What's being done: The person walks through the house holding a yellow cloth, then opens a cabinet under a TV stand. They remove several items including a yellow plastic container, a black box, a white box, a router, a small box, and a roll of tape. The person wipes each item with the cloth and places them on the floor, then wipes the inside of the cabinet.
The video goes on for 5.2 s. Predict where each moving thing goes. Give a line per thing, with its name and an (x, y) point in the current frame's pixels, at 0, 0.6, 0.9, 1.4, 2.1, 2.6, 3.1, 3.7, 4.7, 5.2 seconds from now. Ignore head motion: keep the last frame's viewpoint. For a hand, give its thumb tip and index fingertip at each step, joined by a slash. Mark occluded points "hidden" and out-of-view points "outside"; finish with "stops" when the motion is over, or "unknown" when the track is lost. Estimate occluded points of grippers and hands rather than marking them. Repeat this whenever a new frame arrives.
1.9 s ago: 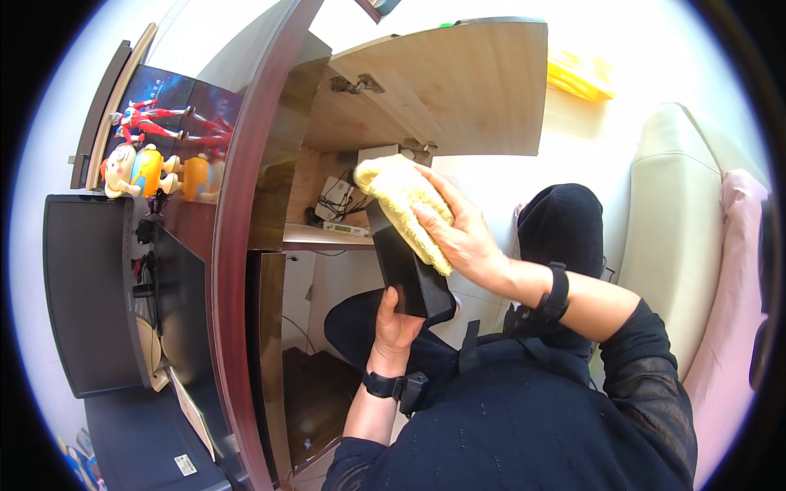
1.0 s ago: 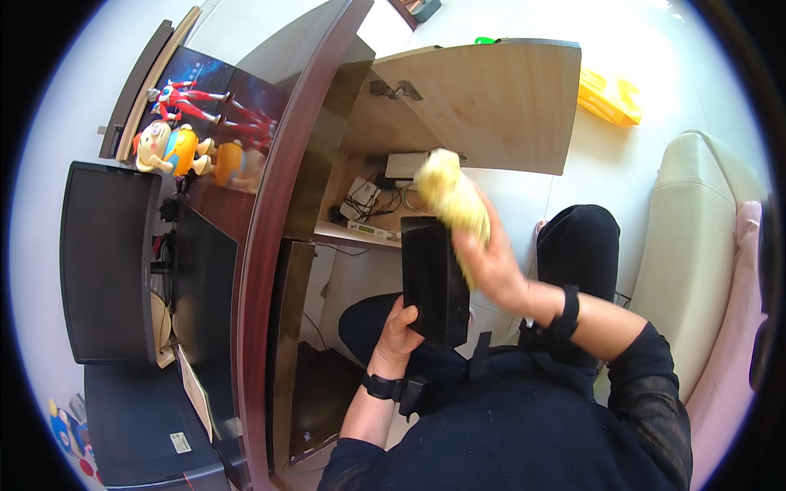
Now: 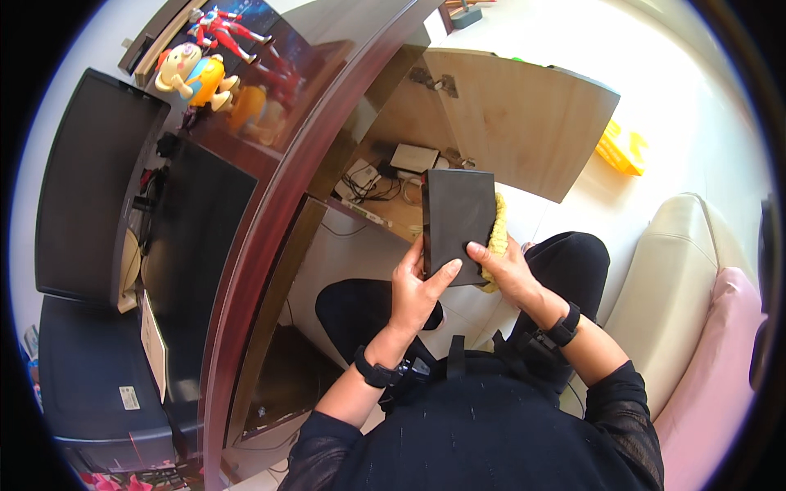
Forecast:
yellow cloth: (497, 236) (502, 241) (508, 237) (526, 196) (507, 162) (476, 180) (479, 192) (478, 189) (484, 194) (489, 203)
black box: (459, 226) (459, 251) (468, 257) (387, 230) (471, 259) (473, 267) (473, 262) (474, 274) (477, 265) (477, 265)
left hand: (457, 263)/(443, 233) (458, 267)/(450, 242) (467, 271)/(457, 252) (369, 269)/(363, 220) (467, 267)/(461, 262) (473, 273)/(466, 271) (473, 270)/(468, 267) (472, 283)/(464, 293) (412, 164)/(420, 175) (400, 159)/(409, 164)
right hand: (470, 247)/(469, 226) (483, 257)/(478, 250) (507, 235)/(495, 242) (527, 214)/(513, 197) (510, 180)/(520, 178) (486, 194)/(493, 187) (484, 203)/(486, 194) (495, 194)/(498, 185) (497, 201)/(499, 195) (500, 212)/(502, 206)

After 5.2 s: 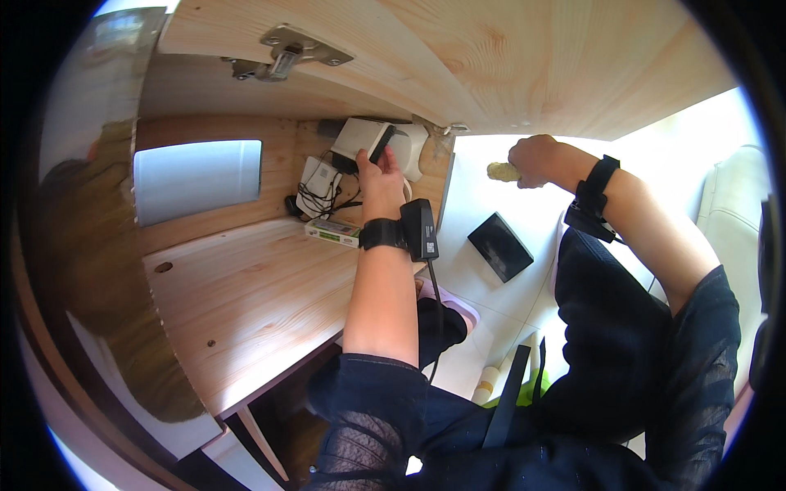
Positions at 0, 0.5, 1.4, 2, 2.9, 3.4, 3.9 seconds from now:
yellow cloth: (504, 172) (525, 191) (456, 177) (421, 423) (393, 407) (408, 402) (529, 365)
flat white box with black sides: (362, 144) (421, 219) (396, 379) (359, 389) (447, 401) (430, 376) (465, 431)
left hand: (354, 147)/(370, 147) (415, 266)/(425, 235) (412, 401)/(403, 339) (418, 413)/(401, 353) (463, 421)/(441, 369) (450, 408)/(428, 366) (451, 430)/(427, 390)
right hand: (524, 186)/(524, 172) (535, 226)/(535, 186) (461, 229)/(443, 192) (497, 435)/(462, 442) (453, 413)/(401, 427) (457, 428)/(430, 431) (568, 418)/(525, 298)

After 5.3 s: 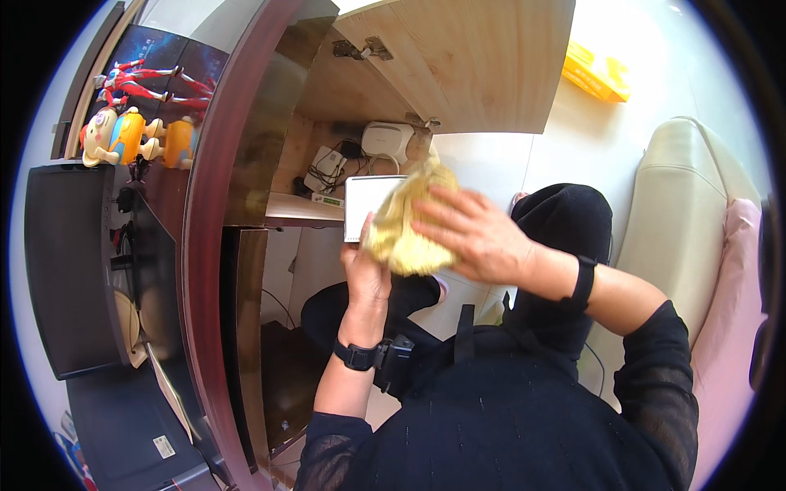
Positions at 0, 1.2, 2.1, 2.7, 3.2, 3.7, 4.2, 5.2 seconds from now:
yellow cloth: (411, 223) (390, 190) (459, 112) (455, 116) (450, 114) (459, 118) (455, 120) (433, 123)
flat white box with black sides: (372, 209) (366, 236) (464, 229) stops
rounded white router: (387, 140) (387, 140) (387, 140) (387, 140) (387, 140) (387, 140) (378, 132) (414, 199)
thin roll of tape: (384, 166) (384, 166) (384, 166) (384, 166) (384, 185) (381, 208) hidden hidden
left hand: (366, 216)/(371, 208) (372, 239)/(366, 227) (457, 225)/(453, 229) (439, 204)/(440, 211) (401, 185)/(399, 185) (388, 159)/(394, 166) (376, 138)/(381, 143) (401, 235)/(396, 212)
right hand: (457, 256)/(422, 226) (419, 222)/(409, 197) (467, 125)/(475, 121) (465, 127)/(469, 119) (459, 127)/(466, 120) (466, 128)/(473, 120) (464, 133)/(468, 122) (431, 107)/(437, 113)

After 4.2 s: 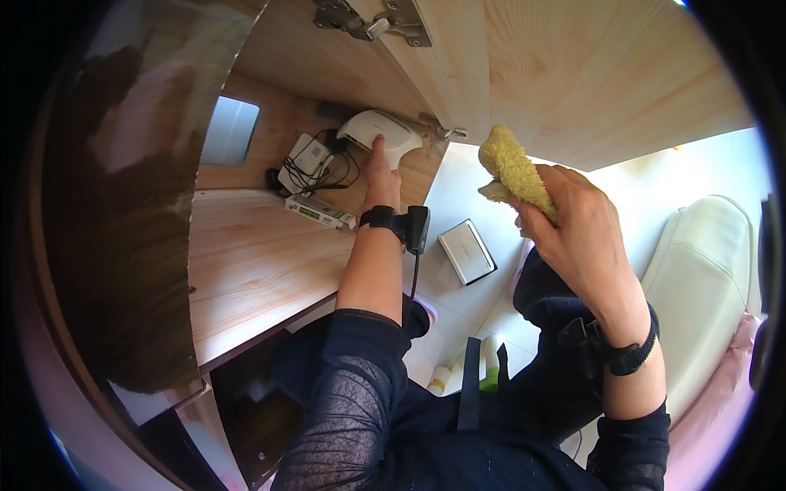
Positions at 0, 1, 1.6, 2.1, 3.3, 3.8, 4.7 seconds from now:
yellow cloth: (513, 174) (474, 163) (422, 210) (377, 296) (481, 165) (472, 192) (415, 213)
rounded white router: (379, 135) (445, 397) (456, 379) (447, 388) (424, 389) (451, 378) (360, 309)
left hand: (374, 132)/(380, 137) (404, 347)/(398, 301) (426, 346)/(402, 296) (407, 342)/(400, 303) (396, 329)/(391, 290) (415, 332)/(398, 288) (324, 259)/(341, 225)
right hand: (525, 203)/(531, 181) (480, 142)/(480, 143) (435, 221)/(447, 218) (402, 296)/(394, 252) (482, 218)/(469, 178) (476, 200)/(485, 192) (463, 244)/(454, 226)

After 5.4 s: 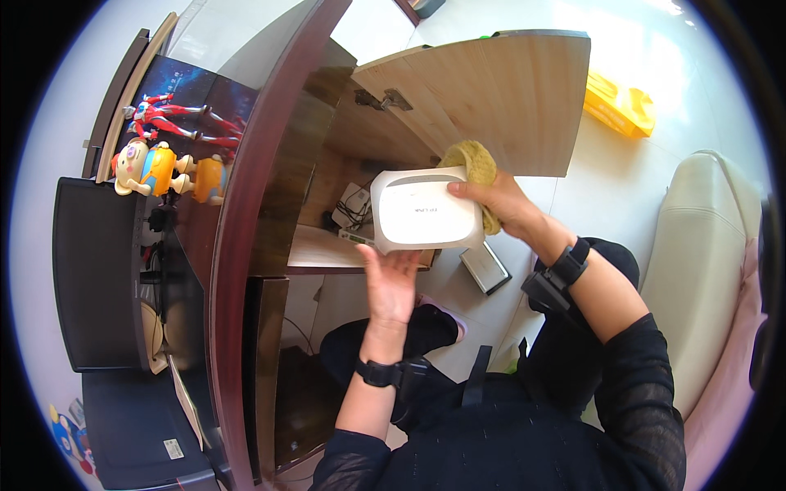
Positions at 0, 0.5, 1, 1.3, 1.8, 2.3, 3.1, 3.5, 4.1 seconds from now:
yellow cloth: (476, 172) (423, 187) (458, 197) (410, 216) (466, 161) (464, 195) (407, 182) (426, 189) (491, 204)
rounded white router: (426, 210) (406, 244) (402, 240) (391, 254) (407, 248) (416, 267) (438, 268) (443, 277) (469, 269)
left hand: (359, 244)/(391, 228) (390, 245)/(395, 232) (371, 257)/(389, 242) (384, 249)/(393, 235) (398, 264)/(396, 247) (408, 278)/(404, 265) (438, 275)/(429, 263) (442, 287)/(429, 272) (469, 269)/(459, 265)
right hand: (450, 189)/(449, 180) (434, 227)/(425, 196) (457, 197)/(457, 198) (433, 253)/(411, 232) (467, 166)/(465, 153) (461, 192)/(460, 180) (424, 192)/(414, 181) (439, 210)/(427, 204) (490, 205)/(492, 200)

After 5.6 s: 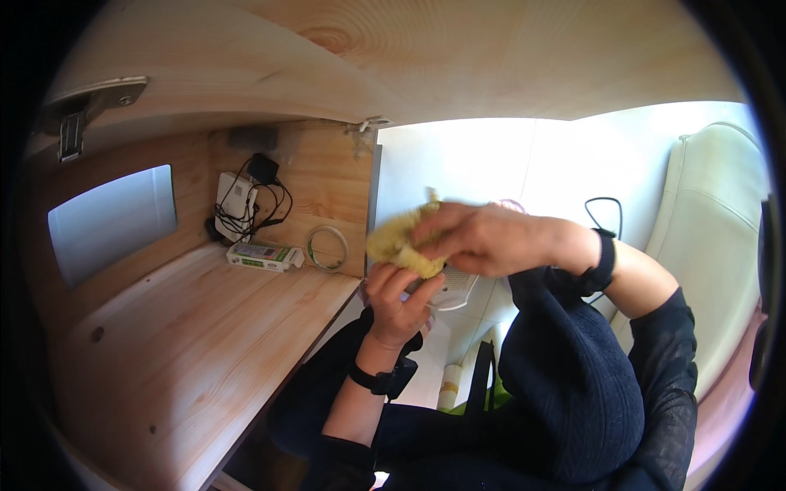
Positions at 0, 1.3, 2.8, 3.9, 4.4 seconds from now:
yellow cloth: (403, 241) (467, 194) (468, 190) (481, 227) (506, 206)
small green and white carton: (264, 257) (264, 257) (239, 251) (427, 220) (415, 214)
left hand: (428, 286)/(442, 275) (420, 227)/(406, 207) (298, 228)/(284, 231) (367, 248)/(409, 232) (392, 231)/(386, 218)
right hand: (459, 244)/(431, 242) (481, 187)/(466, 178) (483, 188)/(469, 177) (462, 186)/(453, 184) (487, 175)/(478, 165)

